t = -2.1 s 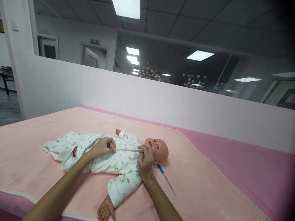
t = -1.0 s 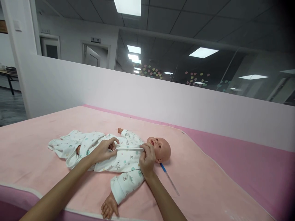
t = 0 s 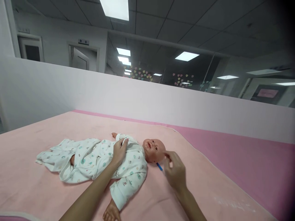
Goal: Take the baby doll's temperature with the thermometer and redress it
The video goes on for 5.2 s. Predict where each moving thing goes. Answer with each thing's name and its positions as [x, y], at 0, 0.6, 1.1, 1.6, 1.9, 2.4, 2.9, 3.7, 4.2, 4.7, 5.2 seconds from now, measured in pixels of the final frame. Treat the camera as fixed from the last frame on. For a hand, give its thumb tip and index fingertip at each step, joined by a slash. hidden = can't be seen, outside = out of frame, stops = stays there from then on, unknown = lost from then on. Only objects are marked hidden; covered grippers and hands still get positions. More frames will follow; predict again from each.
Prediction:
glass thermometer with blue end: [163, 172] [175, 170] hidden hidden hidden hidden hidden hidden hidden hidden hidden
left hand: [127, 138]/[128, 145] [127, 137]/[128, 144] [130, 138]/[132, 142] [122, 130]/[125, 122] [124, 138]/[126, 137] [124, 142]/[124, 137] [130, 146]/[126, 137] [129, 145]/[127, 137] stops
right hand: [166, 158]/[161, 153] [177, 177]/[178, 183] [135, 143]/[132, 146] [135, 147]/[132, 146] [135, 147]/[132, 149] [134, 147]/[131, 146] [156, 136]/[154, 132] [158, 143]/[158, 132] [158, 140]/[153, 143] [160, 139]/[172, 130] [159, 139]/[156, 142]

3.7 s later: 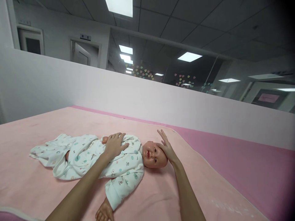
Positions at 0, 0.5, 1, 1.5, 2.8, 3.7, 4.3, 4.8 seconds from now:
right hand: [157, 142]/[157, 131] [157, 140]/[152, 142] [159, 139]/[171, 130] [158, 139]/[155, 142] [159, 138]/[158, 135] [158, 140]/[155, 140] [159, 140]/[156, 139] [158, 140]/[152, 143]

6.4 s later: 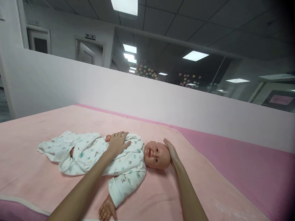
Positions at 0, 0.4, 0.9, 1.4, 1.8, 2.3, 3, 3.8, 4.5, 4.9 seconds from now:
left hand: [130, 141]/[129, 133] [130, 141]/[129, 133] [130, 141]/[129, 133] [133, 152]/[132, 147] [129, 137]/[129, 142] [129, 137]/[128, 142] [128, 137]/[129, 141] [130, 139]/[128, 144] [132, 141]/[133, 141] [129, 139]/[129, 138]

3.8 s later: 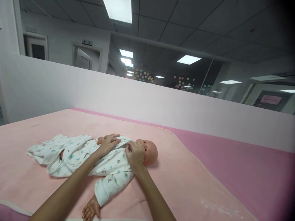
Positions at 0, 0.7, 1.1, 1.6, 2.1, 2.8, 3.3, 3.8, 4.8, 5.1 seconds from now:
glass thermometer with blue end: hidden [136, 141] [131, 141] [127, 141] stops
left hand: [121, 140]/[120, 145] [123, 142]/[124, 142] [119, 140]/[120, 139] [114, 138]/[116, 137] [116, 139]/[118, 140] stops
right hand: [130, 145]/[127, 146] [148, 141]/[147, 140] [142, 143]/[141, 141] [137, 146]/[136, 143] stops

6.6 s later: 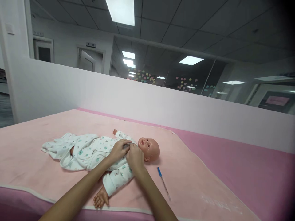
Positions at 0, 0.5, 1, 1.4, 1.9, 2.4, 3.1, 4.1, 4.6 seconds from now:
left hand: [129, 147]/[133, 142] [130, 147]/[133, 143] [129, 147]/[133, 144] [128, 146]/[133, 145] [128, 145]/[131, 147] [127, 145]/[130, 146] [128, 145]/[132, 144] [131, 147]/[133, 147] [130, 149]/[132, 149]
right hand: [133, 149]/[130, 149] [134, 148]/[131, 147] [133, 147]/[130, 145] [132, 147]/[130, 145] [131, 147]/[130, 144] [133, 148]/[131, 144] [134, 147]/[132, 146] [134, 147]/[132, 146] [136, 147]/[133, 143]

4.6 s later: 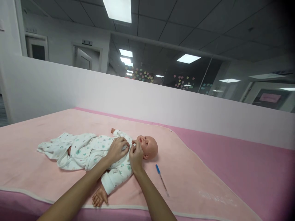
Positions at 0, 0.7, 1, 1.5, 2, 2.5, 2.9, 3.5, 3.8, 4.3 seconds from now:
left hand: [129, 147]/[130, 147] [116, 147]/[121, 146] [115, 146]/[120, 144] [117, 145]/[122, 144] [119, 149]/[122, 147] stops
right hand: [134, 145]/[132, 141] [124, 148]/[122, 145] [122, 151]/[121, 149] [124, 152]/[122, 149] [124, 148]/[122, 148] stops

